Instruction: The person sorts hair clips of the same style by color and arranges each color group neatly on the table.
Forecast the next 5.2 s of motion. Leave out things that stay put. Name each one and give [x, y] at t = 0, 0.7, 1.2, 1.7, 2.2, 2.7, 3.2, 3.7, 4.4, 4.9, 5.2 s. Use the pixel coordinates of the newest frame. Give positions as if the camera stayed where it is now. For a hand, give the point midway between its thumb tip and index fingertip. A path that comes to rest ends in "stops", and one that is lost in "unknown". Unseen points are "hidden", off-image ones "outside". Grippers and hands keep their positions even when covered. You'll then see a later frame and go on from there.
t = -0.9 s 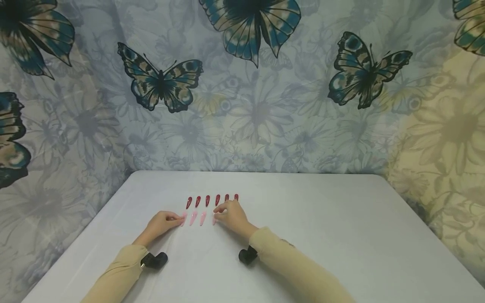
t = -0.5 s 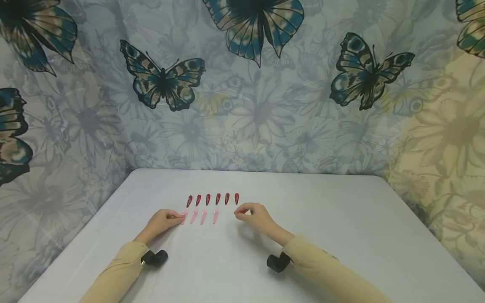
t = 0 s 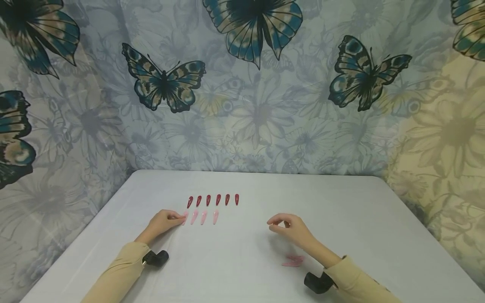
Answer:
pink snap hair clip: [295, 258] [295, 258] [294, 256] [295, 251] [296, 256] [291, 251] [277, 239] [253, 226] [230, 217] [226, 216] [226, 216]
right hand: [275, 226] [301, 249] [304, 258] [303, 252] [307, 249] [298, 242] [281, 235] [257, 222] [237, 212] [232, 213] [232, 213]

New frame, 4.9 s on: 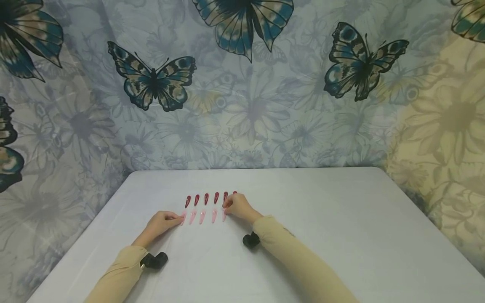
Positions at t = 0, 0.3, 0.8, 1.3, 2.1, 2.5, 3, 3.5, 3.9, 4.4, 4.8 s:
pink snap hair clip: [290, 260] [290, 260] [290, 260] [290, 260] [290, 258] [290, 263] [291, 258] [293, 254] [282, 238] [261, 230] [241, 220]
right hand: [229, 212] [229, 211] [252, 206] [294, 232] [301, 261] [298, 257] [301, 252] [297, 245] [287, 231] [266, 221] [248, 213]

